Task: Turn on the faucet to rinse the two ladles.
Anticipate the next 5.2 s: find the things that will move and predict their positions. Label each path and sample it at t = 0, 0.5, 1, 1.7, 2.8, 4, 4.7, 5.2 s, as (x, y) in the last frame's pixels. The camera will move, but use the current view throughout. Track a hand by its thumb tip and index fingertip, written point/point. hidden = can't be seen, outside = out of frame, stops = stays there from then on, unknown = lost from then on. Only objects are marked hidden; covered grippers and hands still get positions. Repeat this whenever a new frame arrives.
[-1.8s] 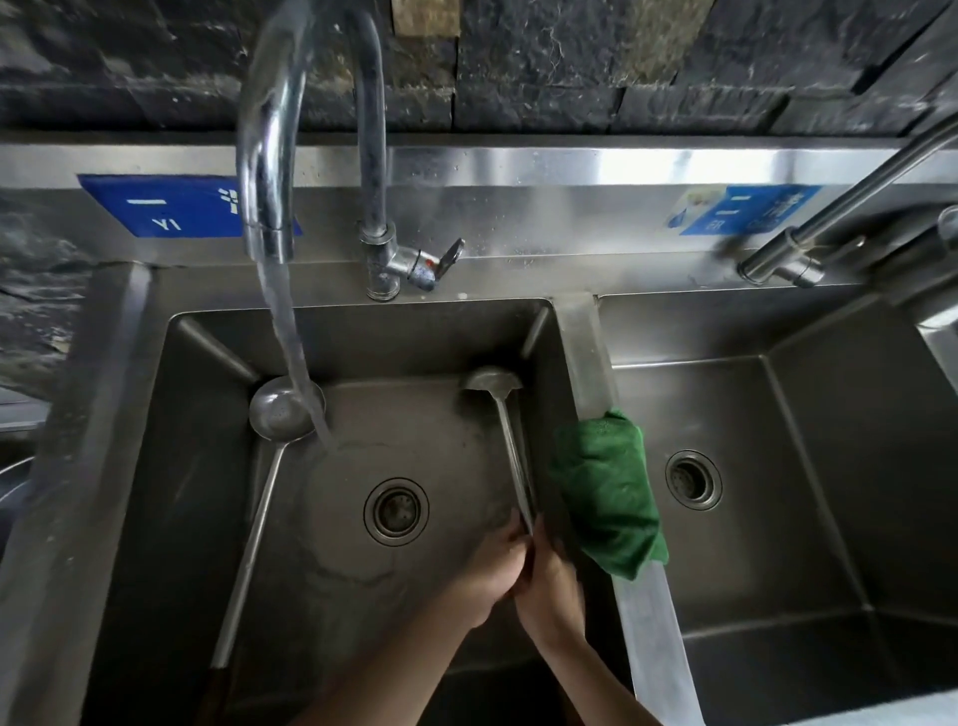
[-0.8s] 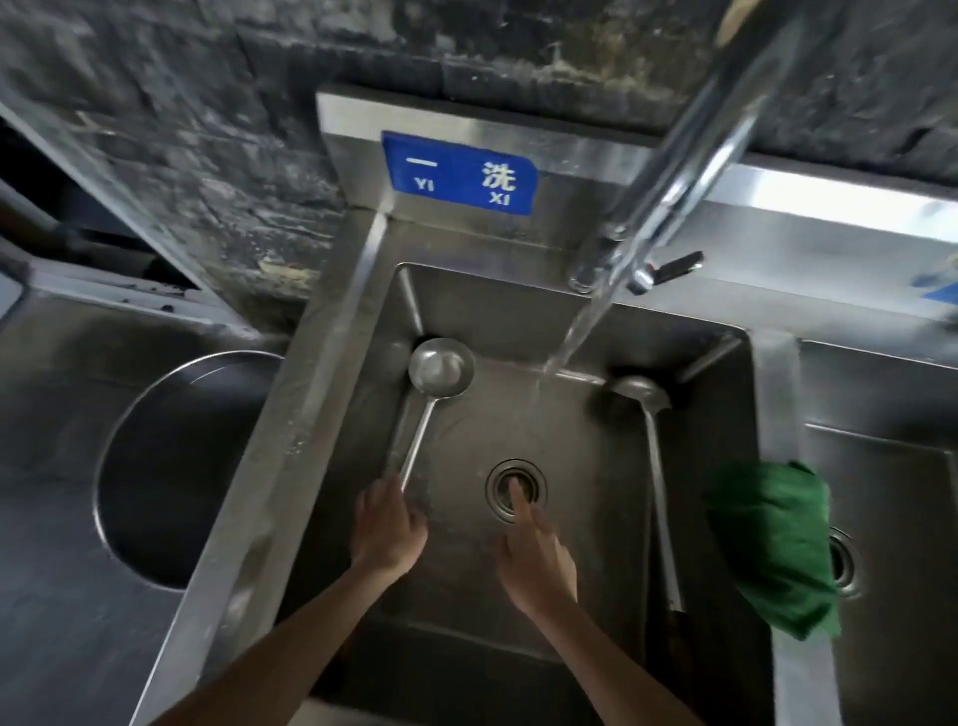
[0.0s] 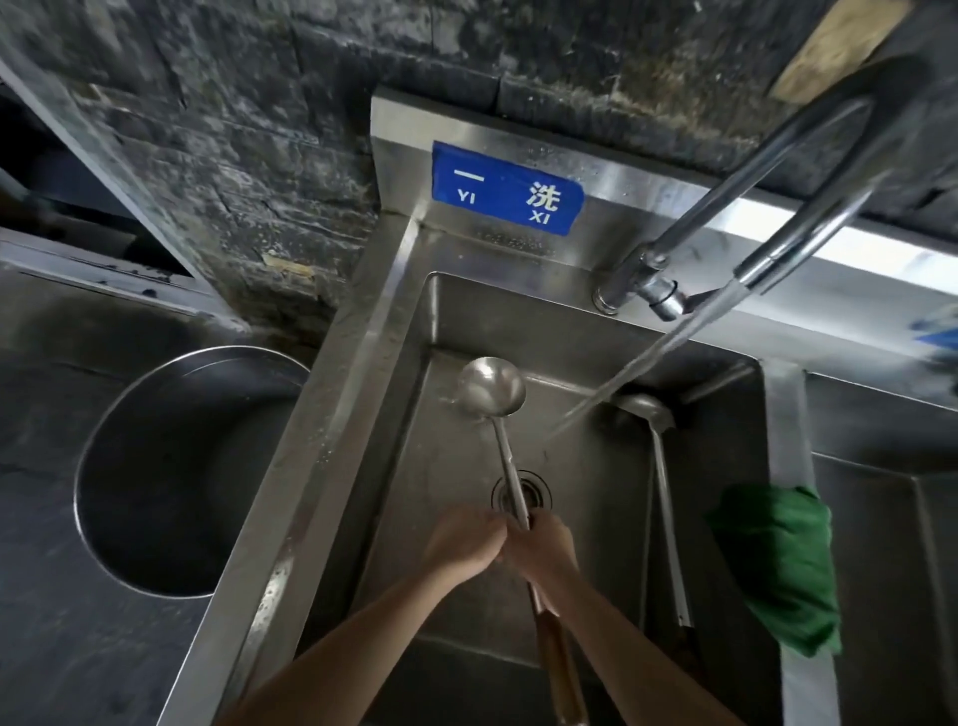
steel ladle with brown wooden handle: (518, 506) (552, 473) (514, 356) (576, 474) (566, 523) (579, 521) (578, 542) (568, 520)
left hand: (495, 514)/(506, 543) (533, 436)/(550, 441) (509, 350)/(515, 343) (536, 436)/(552, 443) (506, 507)/(523, 481) (550, 496)/(582, 464) (565, 452)/(553, 450) (523, 443)/(479, 423)
right hand: (501, 518)/(507, 534) (541, 519)/(569, 546) (515, 424)/(542, 450) (568, 496)/(577, 512) (566, 538)/(575, 566) (561, 521)/(569, 545) (563, 551)/(574, 566) (542, 506)/(553, 522)

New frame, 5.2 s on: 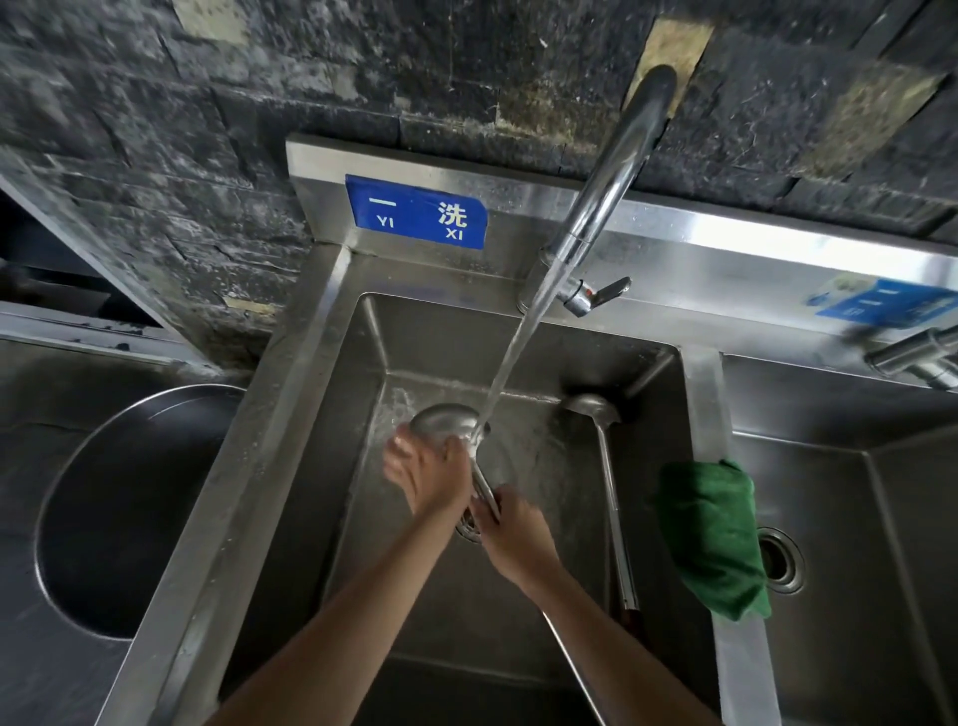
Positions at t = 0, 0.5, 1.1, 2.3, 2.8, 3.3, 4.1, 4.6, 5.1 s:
steel ladle with brown wooden handle: (491, 506) (478, 437) (461, 361) (493, 409) (476, 424) (413, 326) (494, 465) (527, 488) (493, 514)
left hand: (454, 441)/(414, 427) (448, 387)/(469, 389) (483, 370)/(491, 378) (495, 347)/(505, 360) (422, 309)/(443, 317) (435, 324)/(443, 323) (477, 388)/(484, 388) (453, 418)/(451, 442) (460, 432)/(458, 445)
right hand: (476, 500)/(488, 514) (449, 431)/(462, 460) (468, 411)/(464, 422) (494, 438)/(502, 474) (527, 532)/(543, 546) (476, 427)/(491, 442) (514, 539)/(539, 562) (520, 496)/(527, 511) (489, 518)/(497, 534)

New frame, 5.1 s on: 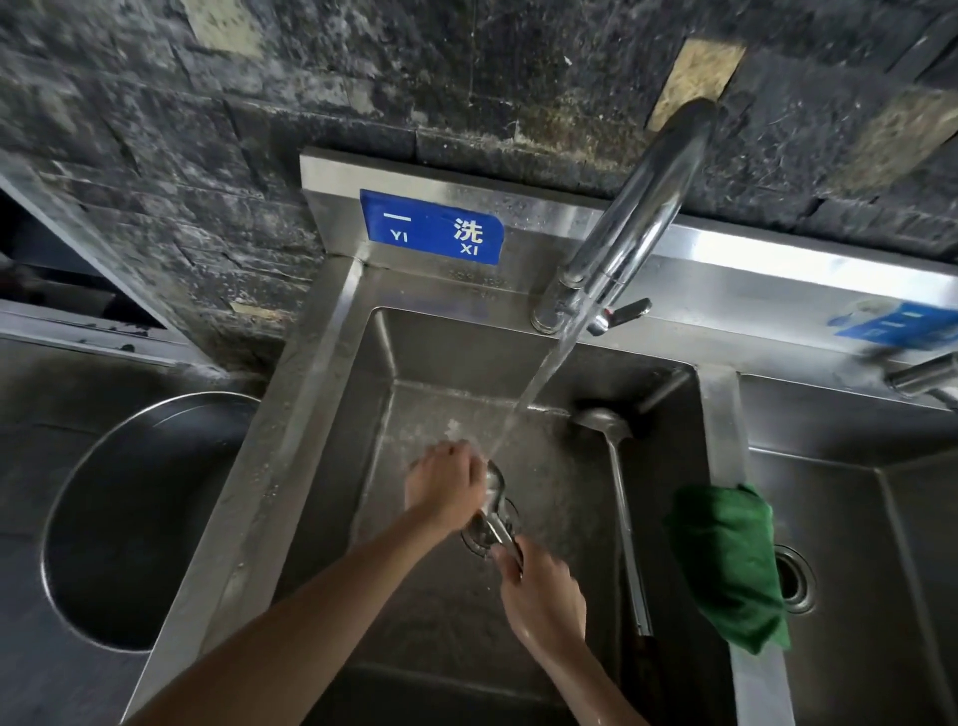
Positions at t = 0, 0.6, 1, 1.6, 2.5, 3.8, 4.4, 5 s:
steel ladle with brown wooden handle: (506, 539) (527, 570) (500, 554) (450, 565) (375, 516) (391, 483) stops
left hand: (473, 453)/(469, 464) (461, 524)/(495, 491) (436, 486)/(456, 468) (424, 532)/(442, 555) (383, 522)/(388, 523) (413, 505)/(385, 452) (571, 279)/(566, 279) (580, 287)/(571, 276)
right hand: (502, 543)/(509, 559) (524, 541)/(511, 592) (493, 569)/(506, 591) (427, 516)/(414, 533) (388, 488)/(371, 470) (465, 501)/(477, 467) (635, 304)/(652, 292) (639, 301)/(636, 287)

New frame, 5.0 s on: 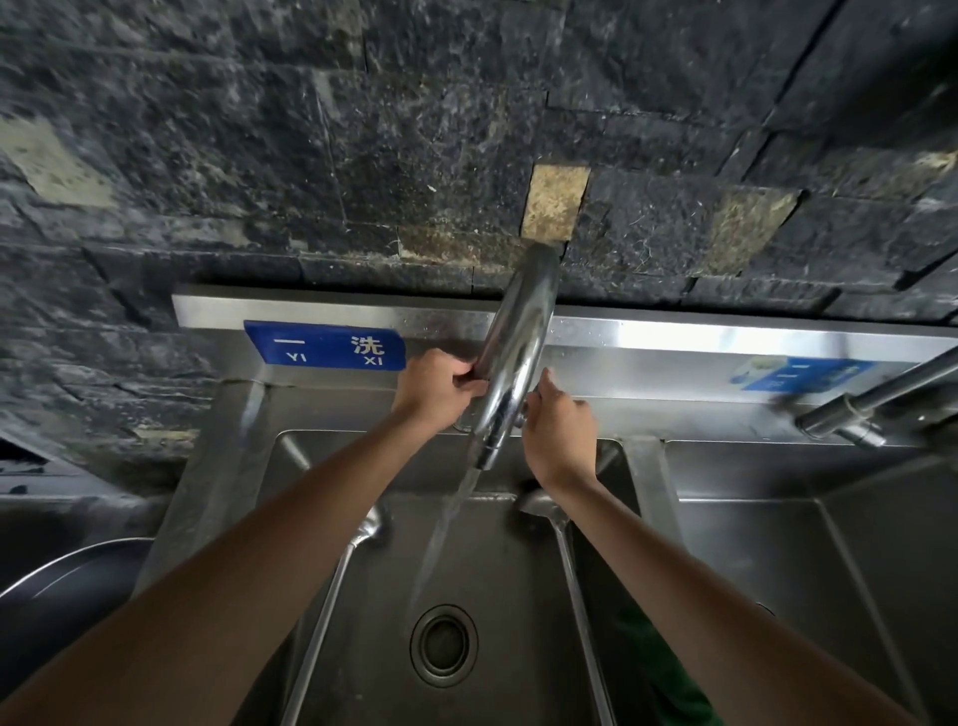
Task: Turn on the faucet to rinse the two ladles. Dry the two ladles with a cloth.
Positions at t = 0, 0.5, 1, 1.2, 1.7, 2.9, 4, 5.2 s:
steel ladle with dark red wooden handle: (578, 614) (578, 614) (578, 614) (578, 614) (578, 614) (542, 679) outside hidden
green cloth: (662, 666) (662, 666) (662, 666) (662, 666) (662, 666) (712, 678) outside hidden
left hand: (486, 390)/(476, 381) (496, 389)/(472, 381) (490, 414)/(470, 377) (517, 465)/(487, 420) (600, 673)/(586, 676) (580, 720)/outside outside unknown
right hand: (546, 398)/(542, 382) (547, 402)/(541, 369) (538, 431)/(539, 358) (560, 476)/(567, 391) (709, 620)/(747, 595) (707, 641)/(674, 640) outside unknown

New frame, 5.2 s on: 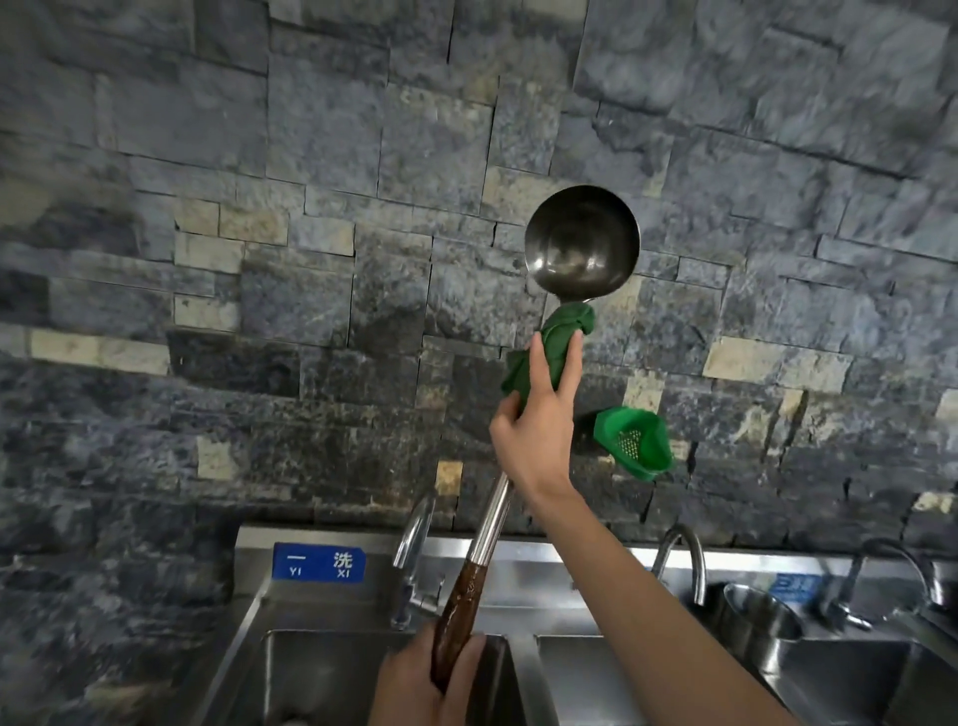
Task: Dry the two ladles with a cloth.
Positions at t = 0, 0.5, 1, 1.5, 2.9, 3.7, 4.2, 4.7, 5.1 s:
steel ladle with dark red wooden handle: (509, 472) (513, 345) (463, 298) (429, 381) (452, 532) (444, 495) (416, 566) (415, 662) (405, 693)
green cloth: (548, 352) (493, 395) (459, 400) (445, 534) (457, 509) (490, 421) (498, 490) (533, 533) (496, 582)
left hand: (490, 637)/(480, 634) (500, 570)/(498, 534) (466, 257)/(485, 301) (422, 316)/(437, 348) (453, 559)/(450, 557) (446, 517)/(417, 542) (419, 595)/(406, 604) (373, 712)/outside outside
right hand: (511, 398)/(538, 331) (469, 455)/(484, 383) (451, 472)/(447, 395) (427, 619)/(425, 544) (478, 497)/(454, 496) (486, 433)/(472, 434) (528, 470)/(477, 469) (557, 487)/(524, 511) (466, 607)/(453, 577)

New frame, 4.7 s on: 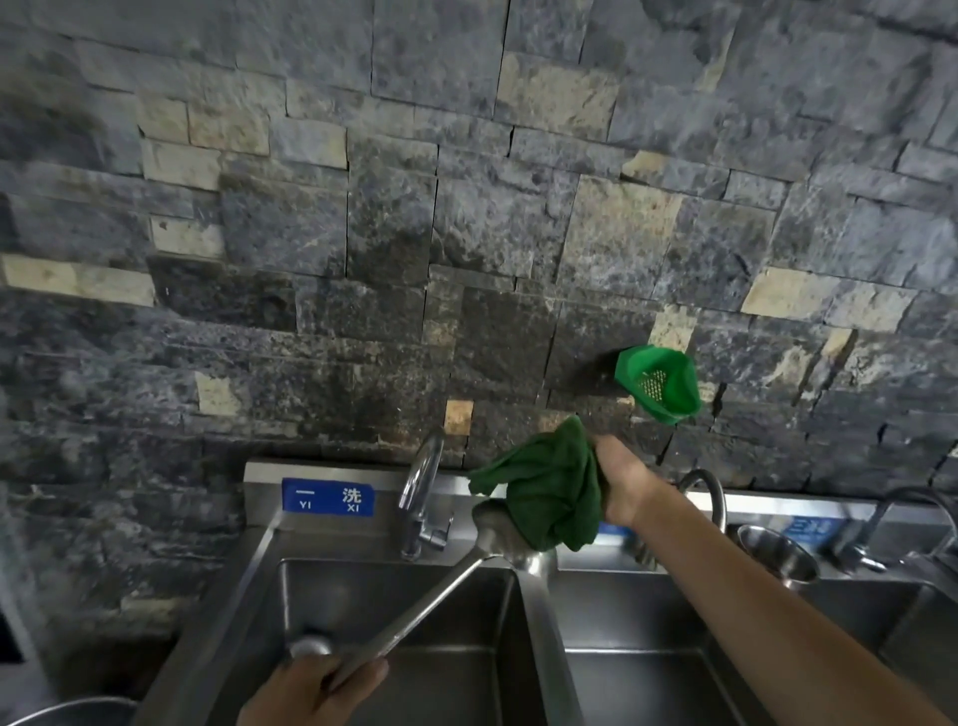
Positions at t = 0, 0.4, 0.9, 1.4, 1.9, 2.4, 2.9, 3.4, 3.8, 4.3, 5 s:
steel ladle with dark red wooden handle: (419, 611) (409, 643) (403, 622) (312, 681) (308, 654) (327, 584) (329, 621) (384, 546) (392, 556) (360, 586) (359, 589)
green cloth: (548, 484) (505, 536) (491, 509) (454, 501) (414, 501) (403, 480) (423, 499) (474, 417) (464, 435) (462, 457) (447, 450)
left hand: (373, 664)/(362, 683) (388, 682)/(374, 703) (419, 636)/(388, 677) (422, 601)/(378, 639) (419, 570)/(387, 617) (397, 538)/(358, 579) (421, 549)/(372, 580) (432, 489)/(415, 553) (428, 498)/(412, 563) (414, 508)/(399, 564) (409, 518)/(389, 584)
right hand: (575, 434)/(537, 458) (472, 560)/(460, 527) (491, 530)/(461, 517) (446, 510)/(447, 481) (383, 501)/(406, 466) (389, 501)/(397, 450) (441, 501)/(412, 466) (458, 417)/(420, 377) (416, 494)/(407, 416) (451, 509)/(416, 439) (468, 503)/(454, 471)

